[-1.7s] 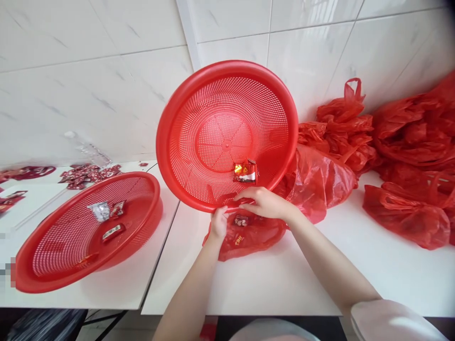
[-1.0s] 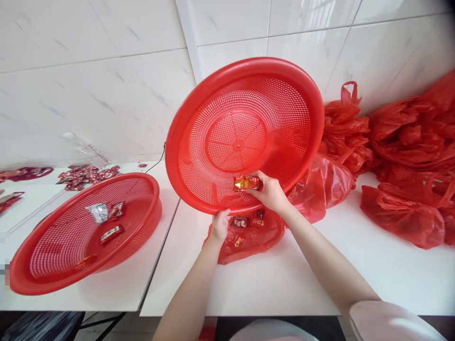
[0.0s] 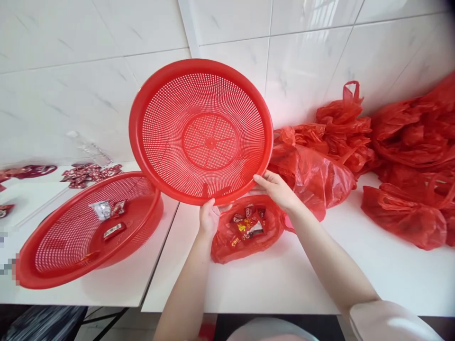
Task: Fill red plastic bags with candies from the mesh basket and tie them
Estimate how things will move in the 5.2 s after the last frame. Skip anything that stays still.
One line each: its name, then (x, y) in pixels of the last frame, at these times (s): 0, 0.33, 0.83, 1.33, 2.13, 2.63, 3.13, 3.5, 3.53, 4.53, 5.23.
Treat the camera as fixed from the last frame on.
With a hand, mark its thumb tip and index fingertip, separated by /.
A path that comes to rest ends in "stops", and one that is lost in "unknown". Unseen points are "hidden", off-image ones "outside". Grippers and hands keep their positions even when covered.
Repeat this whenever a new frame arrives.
red mesh basket: (201, 133) (238, 103) (159, 161) (78, 251) (101, 232) stops
red mesh basket: (92, 229) (92, 229) (161, 195) (210, 170) (211, 168) stops
small red plastic bag: (248, 230) (248, 230) (248, 230) (248, 230) (248, 230) (249, 235) (255, 222) (256, 259) (255, 258) (263, 255) (250, 212)
left hand: (212, 198)/(219, 194) (169, 201)/(164, 200) unknown
right hand: (254, 175)/(248, 176) (274, 163)/(268, 166) (251, 186)/(239, 192) (177, 263)/(168, 264) (165, 260)/(162, 251) (276, 207)/(277, 207) (305, 165)/(291, 163) (245, 220)/(247, 170) (245, 219)/(246, 171) (247, 207)/(248, 206) (256, 192)/(262, 195)

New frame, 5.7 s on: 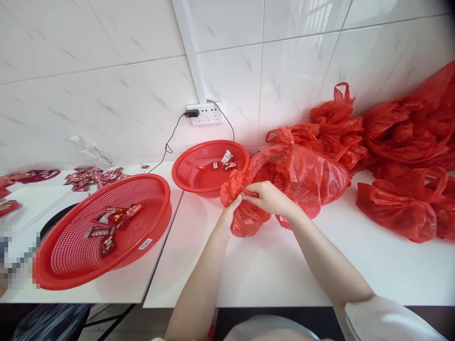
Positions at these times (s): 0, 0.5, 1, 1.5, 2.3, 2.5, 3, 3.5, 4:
small red plastic bag: (246, 211) (243, 214) (244, 227) (247, 226) (252, 222) (252, 217) (238, 218) (244, 205) (247, 213)
left hand: (240, 194)/(245, 193) (223, 193)/(225, 205) (239, 198)/(248, 197) (240, 198)/(252, 219) (244, 215)/(243, 201) (245, 209)/(241, 201) (234, 200)/(229, 198) (231, 198)/(233, 193) (231, 194)/(232, 200)
right hand: (245, 196)/(257, 201) (262, 183)/(267, 191) (241, 217)/(229, 201) (246, 202)/(247, 204) (250, 209)/(232, 195) (250, 205)/(235, 193) (239, 202)/(236, 201) (262, 189)/(251, 190) (269, 207)/(262, 205)

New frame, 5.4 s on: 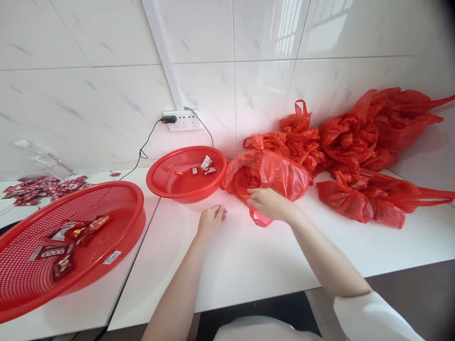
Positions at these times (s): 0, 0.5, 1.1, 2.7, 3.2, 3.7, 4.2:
small red plastic bag: hidden hidden hidden hidden (233, 204) (214, 207) (208, 183)
large red bag of plastic bags: (267, 178) (266, 181) (267, 174) (267, 180) (265, 188) (268, 175) (263, 185)
left hand: (223, 205)/(226, 214) (230, 211)/(232, 219) (232, 214)/(233, 223) (236, 210)/(237, 212) (234, 209)/(231, 203) (176, 197)/(185, 193) (186, 196)/(189, 194)
right hand: (260, 195)/(257, 199) (249, 184)/(252, 179) (267, 167)/(269, 158) (258, 183)/(259, 182) (243, 209)/(238, 214) (274, 176)/(274, 171) (275, 178)/(273, 177)

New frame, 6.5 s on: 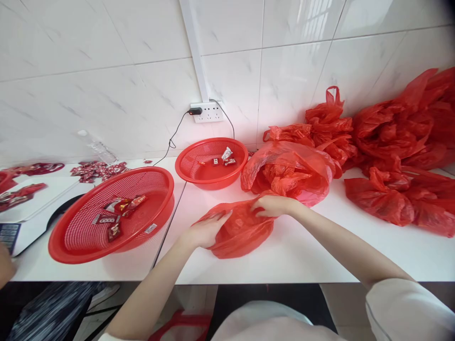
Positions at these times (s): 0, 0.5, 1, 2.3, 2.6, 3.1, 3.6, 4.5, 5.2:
red mesh basket: (212, 163) (212, 163) (209, 160) (229, 128) (241, 126) (241, 133) (230, 131) (249, 106) (237, 113)
small red plastic bag: (238, 229) (239, 219) stops
white and red wrapped candy: (227, 153) (227, 153) (227, 153) (227, 153) (227, 153) (227, 153) (241, 189) (231, 220) (231, 220)
red wrapped candy: hidden hidden (211, 153) (211, 153) (235, 179) (229, 188) (256, 210) stops
left hand: (220, 242)/(231, 213) (230, 213)/(229, 202) (208, 185)/(211, 182) (221, 192)/(224, 185) (225, 195)/(227, 188) (222, 194)/(222, 186) (219, 192)/(220, 185) (184, 189)/(173, 187) (186, 189)/(177, 190)
right hand: (259, 216)/(253, 217) (249, 220)/(239, 202) (230, 196)/(223, 196) (239, 188)/(235, 182) (234, 189)/(232, 169) (231, 206)/(222, 188) (239, 192)/(234, 181) (287, 143)/(278, 144) (286, 145)/(277, 145)

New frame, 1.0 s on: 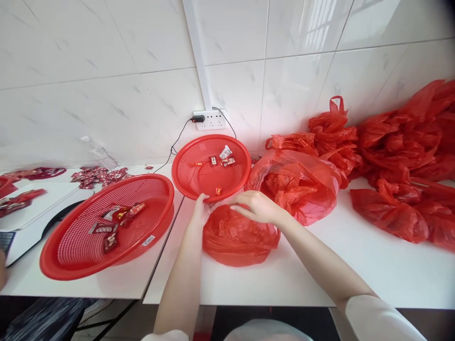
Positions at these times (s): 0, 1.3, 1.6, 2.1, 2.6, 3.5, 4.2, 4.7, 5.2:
red mesh basket: (110, 225) (110, 225) (110, 225) (110, 225) (110, 225) (110, 225) (110, 225) (170, 196) (217, 173)
red mesh basket: (211, 169) (233, 137) (245, 135) (244, 142) (233, 140) (253, 116) (242, 123) (123, 192) (75, 249)
white and red wrapped candy: (225, 152) (225, 152) (225, 152) (225, 152) (244, 199) (234, 234) stops
red wrapped candy: (213, 161) (213, 161) (237, 188) (231, 198) (260, 222) stops
left hand: (209, 194)/(213, 190) (223, 203)/(226, 195) (228, 206)/(230, 198) (224, 204)/(224, 196) (221, 202)/(222, 194) (185, 198)/(174, 196) (187, 198)/(178, 200) unknown
right hand: (233, 208)/(225, 208) (243, 199)/(238, 193) (237, 200)/(235, 178) (234, 218)/(225, 198) (243, 203)/(237, 191) (293, 155)/(283, 155) (292, 157)/(283, 156) (233, 185)/(221, 192) (166, 221)/(160, 230)

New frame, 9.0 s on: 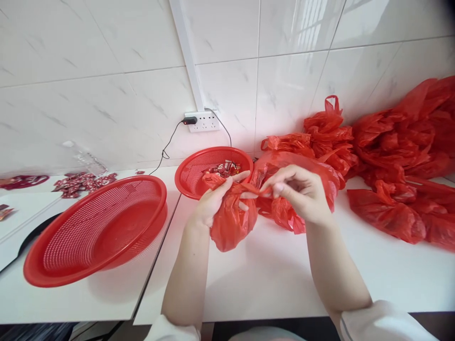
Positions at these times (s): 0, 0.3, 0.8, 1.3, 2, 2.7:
small red plastic bag: (233, 218) (233, 213) (244, 222) (237, 223) (240, 205) (239, 245)
left hand: (231, 178)/(246, 174) (238, 199)/(238, 196) (243, 207)/(236, 208) (237, 193)/(240, 190) (194, 184)/(196, 210) (229, 209)/(232, 205)
right hand: (272, 186)/(269, 184) (253, 196)/(247, 195) (247, 200)/(235, 182) (245, 190)/(246, 194) (298, 176)/(295, 173) (246, 254)/(240, 253)

